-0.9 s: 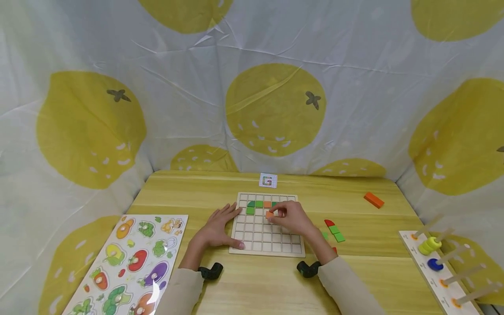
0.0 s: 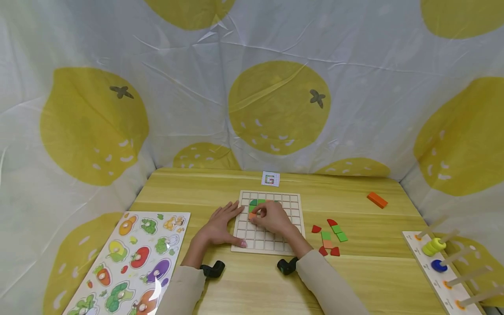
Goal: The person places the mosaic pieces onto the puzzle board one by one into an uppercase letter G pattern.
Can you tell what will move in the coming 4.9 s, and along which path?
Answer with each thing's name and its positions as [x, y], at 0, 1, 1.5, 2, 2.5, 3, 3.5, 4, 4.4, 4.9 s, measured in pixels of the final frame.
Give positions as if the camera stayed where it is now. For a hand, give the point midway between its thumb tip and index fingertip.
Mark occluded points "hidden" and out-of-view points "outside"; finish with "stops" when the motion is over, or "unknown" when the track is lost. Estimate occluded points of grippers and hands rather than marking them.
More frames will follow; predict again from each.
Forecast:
green square tile: [326, 235] [326, 235] [326, 235] [326, 235] [326, 235] [326, 235] [327, 233] [328, 232] [328, 229] [317, 220]
right hand: [246, 217] [259, 217] [290, 218] [307, 221] [323, 226] [325, 233] [324, 234] [326, 234] [327, 232] [314, 224]

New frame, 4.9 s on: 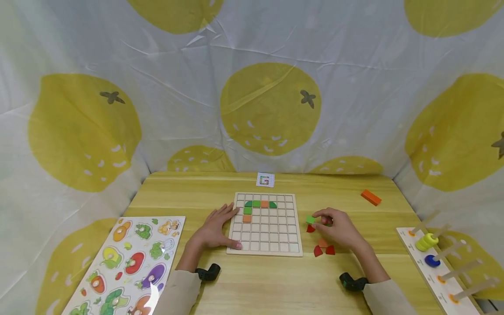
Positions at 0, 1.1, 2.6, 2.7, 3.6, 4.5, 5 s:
green square tile: [311, 220] [260, 222] [246, 226] stops
right hand: [308, 224] [257, 226] [244, 227] [246, 226] [247, 232] [295, 222] [309, 228]

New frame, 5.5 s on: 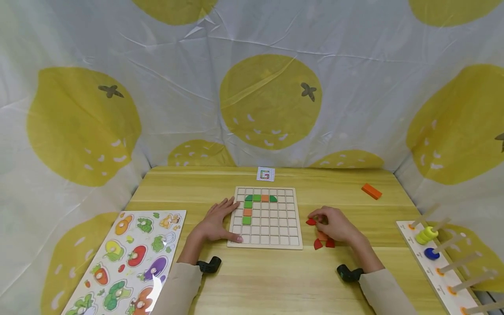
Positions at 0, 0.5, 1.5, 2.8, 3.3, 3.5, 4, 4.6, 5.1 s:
red quarter-circle tile: [310, 222] [307, 219] [278, 218] [246, 228] stops
right hand: [308, 223] [305, 223] [274, 222] [242, 231] [242, 230] [242, 230] [263, 222] [301, 220] [323, 225]

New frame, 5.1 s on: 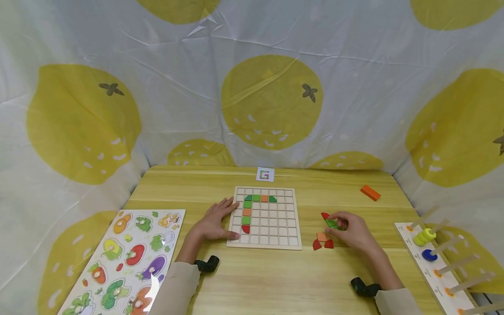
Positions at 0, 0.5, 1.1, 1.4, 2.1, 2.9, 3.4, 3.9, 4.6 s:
green square tile: hidden [339, 227] [339, 222] [329, 216] [292, 214] [258, 224] [254, 229] stops
right hand: [322, 226] [332, 230] [336, 225] [325, 220] [288, 218] [253, 227] [249, 231] [250, 231] [290, 221]

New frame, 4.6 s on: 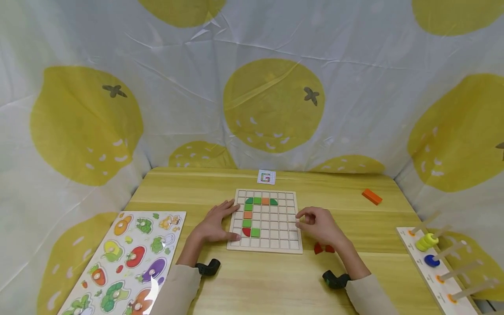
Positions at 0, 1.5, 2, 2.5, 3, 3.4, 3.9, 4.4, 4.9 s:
orange square tile: hidden [323, 233] [321, 223] [305, 220] [282, 222] [268, 229] stops
right hand: [292, 224] [320, 236] [318, 227] [301, 224] [278, 225] [265, 232] [262, 233] [264, 231] [286, 221]

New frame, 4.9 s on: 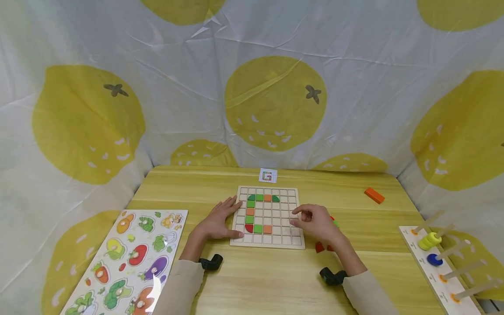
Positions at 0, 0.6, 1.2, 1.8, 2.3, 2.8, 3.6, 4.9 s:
red quarter-circle tile: [332, 218] [332, 218] [328, 215] [322, 216] [319, 217] [317, 216] [290, 220] [276, 229]
right hand: [287, 220] [315, 223] [321, 218] [316, 218] [315, 220] [313, 219] [284, 224] [270, 231]

